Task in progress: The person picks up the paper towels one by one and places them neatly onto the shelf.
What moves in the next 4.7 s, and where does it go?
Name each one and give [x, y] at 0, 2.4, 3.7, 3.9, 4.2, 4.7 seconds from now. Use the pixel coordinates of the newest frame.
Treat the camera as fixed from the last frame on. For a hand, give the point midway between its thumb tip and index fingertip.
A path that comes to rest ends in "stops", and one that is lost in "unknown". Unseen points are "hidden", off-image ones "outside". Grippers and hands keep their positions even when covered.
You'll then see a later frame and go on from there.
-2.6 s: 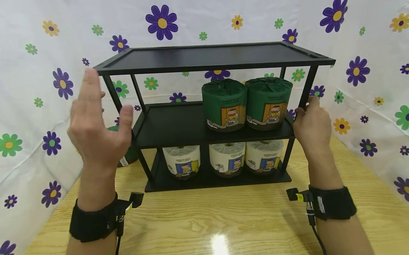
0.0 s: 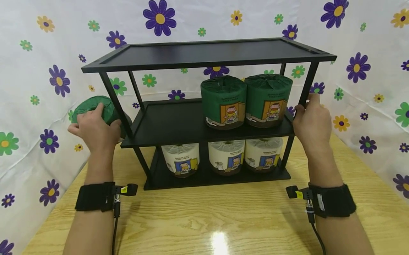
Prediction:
green-wrapped paper roll: [100, 120] hidden [155, 118] [156, 115] [159, 110] [161, 107]

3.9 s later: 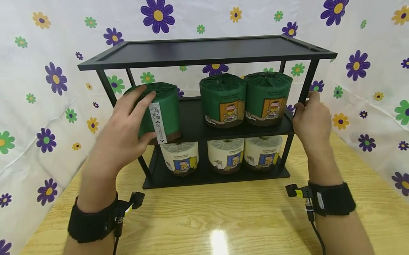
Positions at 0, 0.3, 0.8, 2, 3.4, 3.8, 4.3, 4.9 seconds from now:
green-wrapped paper roll: [154, 113] [157, 108] stops
left hand: [152, 115] [156, 111] [164, 107] [164, 109] [161, 104] [158, 104] [164, 105] [157, 107]

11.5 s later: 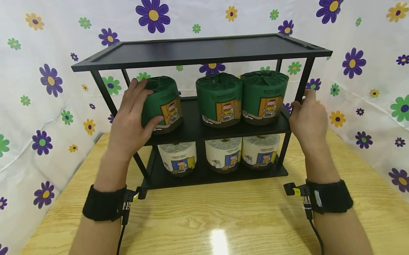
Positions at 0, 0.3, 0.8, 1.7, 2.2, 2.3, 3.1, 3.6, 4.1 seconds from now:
left hand: [154, 106] [152, 106] [157, 107] [157, 104] [157, 106] [157, 106] [131, 95] [107, 100] [110, 109]

